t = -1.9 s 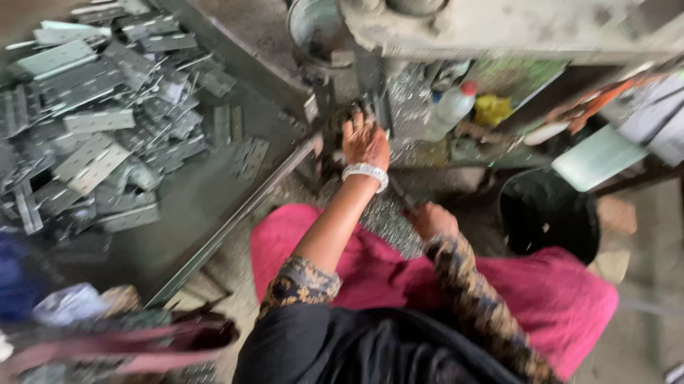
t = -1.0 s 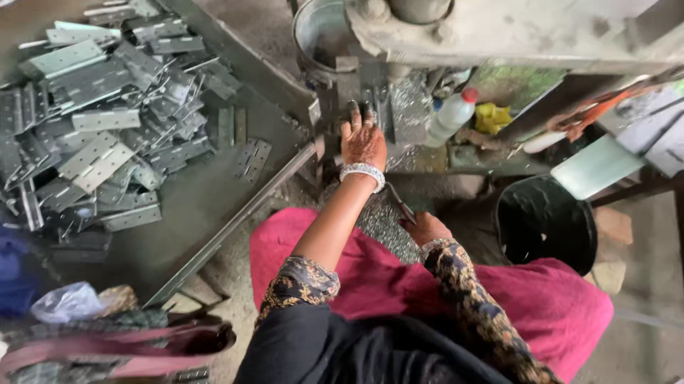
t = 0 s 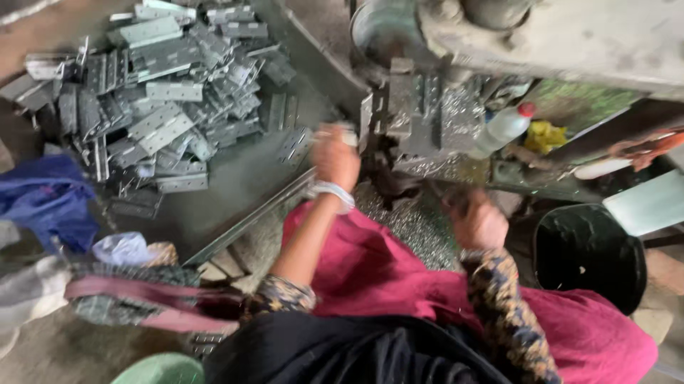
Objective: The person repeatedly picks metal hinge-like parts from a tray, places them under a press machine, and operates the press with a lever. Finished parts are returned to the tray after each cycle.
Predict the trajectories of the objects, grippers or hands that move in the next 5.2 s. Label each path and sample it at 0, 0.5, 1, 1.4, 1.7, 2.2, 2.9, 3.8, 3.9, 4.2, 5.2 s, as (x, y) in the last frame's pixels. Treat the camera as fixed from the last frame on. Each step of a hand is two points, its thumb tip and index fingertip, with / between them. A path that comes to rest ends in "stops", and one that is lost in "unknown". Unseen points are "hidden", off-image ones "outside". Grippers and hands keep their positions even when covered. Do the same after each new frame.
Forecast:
metal press lever: (438, 193) (434, 190) (441, 199) (440, 194) (437, 213) (435, 204) (432, 213) (444, 188) (450, 188) (438, 186) (435, 201)
steel hinge: (296, 145) (291, 138) (428, 136) (419, 122) (422, 126) (418, 119) (417, 107) (448, 120) (447, 107) (422, 139) (421, 121)
left hand: (349, 148)/(338, 128) (291, 148)/(272, 139) (435, 154)/(432, 134) (435, 137)/(419, 119) (430, 141)/(419, 129) (429, 139)/(421, 128) (425, 124)/(419, 112) (439, 140)/(446, 128) (446, 124)/(443, 110) (438, 152)/(415, 154) (427, 149)/(417, 129)
right hand: (451, 206)/(465, 200) (449, 204)/(466, 196) (442, 210)/(459, 207) (441, 208)/(461, 207) (438, 228)/(454, 234) (439, 218)/(457, 225) (435, 229)/(449, 233) (456, 184)/(471, 178) (455, 187)/(470, 182) (445, 194)/(462, 186) (441, 217)/(456, 223)

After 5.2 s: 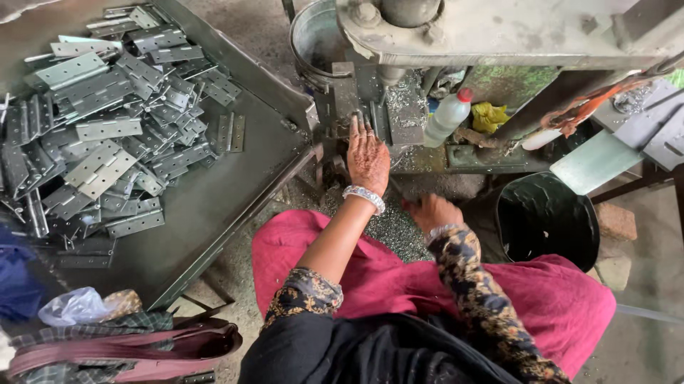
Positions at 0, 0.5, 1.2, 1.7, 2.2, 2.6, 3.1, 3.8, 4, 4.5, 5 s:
metal press lever: (399, 194) (400, 208) (402, 192) (396, 182) (389, 174) (391, 175) (392, 176) (402, 201) (402, 203) (399, 199) (400, 191)
steel hinge: (368, 119) (368, 112) (366, 94) (367, 86) stops
steel hinge: (184, 160) (184, 160) (184, 160) (184, 160) (184, 160) (216, 149) (348, 134) (366, 123) (367, 123) (364, 121) (363, 106)
left hand: (379, 146)/(366, 128) (378, 133)/(370, 121) (376, 120)/(369, 106) (288, 149)/(276, 141) (224, 160)/(216, 151) (210, 165)/(211, 168) (341, 135)/(339, 113) (384, 136)/(371, 124) (380, 141)/(371, 130) (376, 138)/(367, 125) (374, 121)/(366, 106)
right hand: (406, 208)/(422, 212) (401, 217)/(416, 220) (408, 208)/(424, 212) (418, 183)/(422, 176) (404, 164)/(418, 163) (406, 169)/(418, 166) (404, 186)/(422, 174) (403, 212)/(420, 208) (403, 216)/(416, 215) (404, 209)/(421, 212) (407, 213)/(424, 217)

